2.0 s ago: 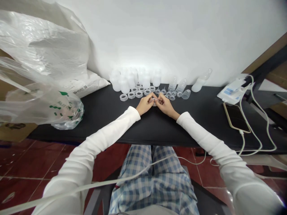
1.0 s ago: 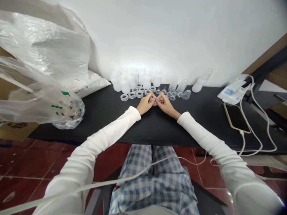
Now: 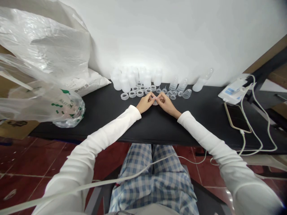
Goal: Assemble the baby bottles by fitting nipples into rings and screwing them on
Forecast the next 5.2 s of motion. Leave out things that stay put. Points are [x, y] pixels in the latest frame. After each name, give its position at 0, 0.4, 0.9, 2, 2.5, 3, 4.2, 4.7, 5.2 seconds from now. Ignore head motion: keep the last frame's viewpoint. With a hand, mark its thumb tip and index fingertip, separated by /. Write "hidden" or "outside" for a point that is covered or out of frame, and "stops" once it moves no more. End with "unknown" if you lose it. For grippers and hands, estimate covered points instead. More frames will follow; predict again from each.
clear silicone nipple: [156, 100] [156, 99] [156, 99] [156, 100] [156, 100] [156, 99] [160, 95] [159, 98] [160, 98]
left hand: [155, 99]/[155, 99] [155, 101]/[156, 98] [155, 101]/[156, 98] [155, 100]/[155, 99] [155, 100]/[156, 99] [155, 102]/[156, 98] [138, 85]/[137, 78] [120, 89]/[109, 81] [122, 88]/[116, 81]
right hand: [154, 98]/[158, 100] [154, 100]/[158, 99] [153, 99]/[158, 99] [154, 99]/[159, 100] [155, 98]/[160, 100] [154, 100]/[159, 99] [160, 93]/[159, 97] [156, 98]/[157, 96] [158, 99]/[157, 97]

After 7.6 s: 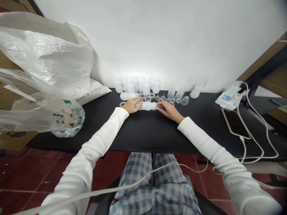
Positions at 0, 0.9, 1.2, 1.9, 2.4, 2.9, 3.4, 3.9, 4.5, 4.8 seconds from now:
translucent screw ring: [154, 106] [157, 106] [158, 107] [158, 104] [162, 102] stops
clear silicone nipple: [158, 106] [161, 107] [161, 107] [162, 105] [166, 103] stops
frosted baby bottle body: [143, 106] [147, 106] [147, 106] [148, 103] [151, 102] [152, 100] stops
frosted baby bottle body: [129, 96] [129, 96] [129, 96] [129, 96] [129, 96] [127, 97] [125, 97] [125, 98] [121, 92] [122, 93]
left hand: [142, 103]/[143, 103] [146, 105]/[146, 101] [149, 110]/[148, 100] [148, 108]/[148, 98] [151, 108]/[151, 98] [123, 101]/[129, 94] [126, 101]/[127, 94] [128, 103]/[126, 96] [126, 96]/[120, 90] [121, 96]/[115, 89]
right hand: [157, 109]/[156, 106] [154, 111]/[155, 105] [156, 106]/[159, 109] [156, 109]/[156, 100] [160, 106]/[159, 100] [164, 101]/[161, 98] [164, 100]/[162, 97] [164, 101]/[162, 97] [162, 102]/[162, 97] [160, 102]/[161, 97]

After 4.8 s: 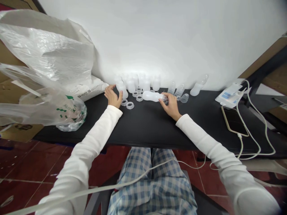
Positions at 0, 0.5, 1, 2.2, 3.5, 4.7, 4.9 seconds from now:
translucent screw ring: [162, 98] [162, 97] [161, 100] [158, 98] [159, 103] [163, 105] [163, 105]
clear silicone nipple: [165, 99] [166, 99] [165, 100] [162, 97] [163, 103] [165, 105] [165, 105]
frosted baby bottle body: [152, 96] [152, 97] [152, 100] [150, 101] [152, 103] [154, 104] [155, 104]
clear dome bottle cap: [184, 98] [184, 98] [184, 98] [188, 93] [163, 103] [165, 105] [165, 105]
left hand: [122, 93]/[115, 86] [144, 94]/[144, 88] [152, 103]/[157, 95] [152, 105]/[154, 96] [152, 105]/[157, 98] stops
right hand: [159, 99]/[161, 94] [158, 99]/[160, 94] [158, 99]/[161, 99] [189, 88]/[192, 89] [161, 100]/[161, 102] [165, 97]/[166, 109] [163, 100]/[161, 101]

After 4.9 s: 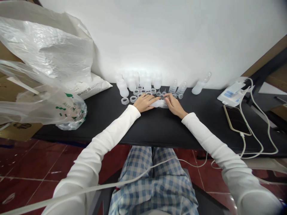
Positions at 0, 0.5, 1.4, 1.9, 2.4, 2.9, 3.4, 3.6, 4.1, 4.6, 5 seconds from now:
translucent screw ring: [165, 104] [163, 104] [161, 101] [168, 95] [224, 85] [214, 85] stops
clear silicone nipple: [167, 104] [167, 105] [165, 100] [172, 93] [229, 81] [217, 81] stops
frosted baby bottle body: [156, 103] [155, 104] [153, 102] [159, 101] [214, 89] [206, 91] stops
clear dome bottle cap: [166, 104] [167, 104] [165, 100] [172, 93] [229, 81] [217, 81] stops
left hand: [153, 105]/[159, 98] [156, 108]/[161, 98] [158, 105]/[158, 94] [161, 107]/[161, 92] [148, 99]/[148, 95] [139, 102]/[139, 94] [136, 102]/[133, 93] [135, 100]/[133, 96] [134, 98]/[134, 96] [156, 100]/[159, 95] [152, 100]/[153, 94]
right hand: [164, 99]/[163, 99] [159, 108]/[162, 103] [164, 98]/[165, 97] [161, 101]/[163, 94] [212, 84]/[227, 77] [201, 89]/[217, 84] [197, 89]/[199, 83] [182, 97]/[177, 93] [183, 96]/[180, 91] [183, 96]/[180, 92] [182, 96]/[182, 95]

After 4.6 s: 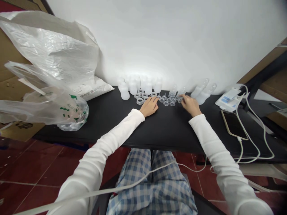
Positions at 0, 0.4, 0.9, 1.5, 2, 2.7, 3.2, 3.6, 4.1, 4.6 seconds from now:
translucent screw ring: hidden hidden [154, 98] [161, 103] [161, 104] [161, 106] [161, 105] stops
clear silicone nipple: [180, 100] [179, 102] [179, 99] [164, 102] [162, 103] stops
left hand: [156, 104]/[159, 98] [152, 103]/[153, 97] [151, 95]/[154, 96] [160, 101]/[164, 99] [163, 106]/[163, 98] [163, 108]/[159, 102] [160, 107]/[158, 103] stops
right hand: [182, 100]/[180, 96] [182, 100]/[181, 99] [175, 97]/[175, 97] [163, 103]/[165, 105] [161, 105]/[165, 100] [159, 107]/[161, 104] [158, 105]/[161, 104] stops

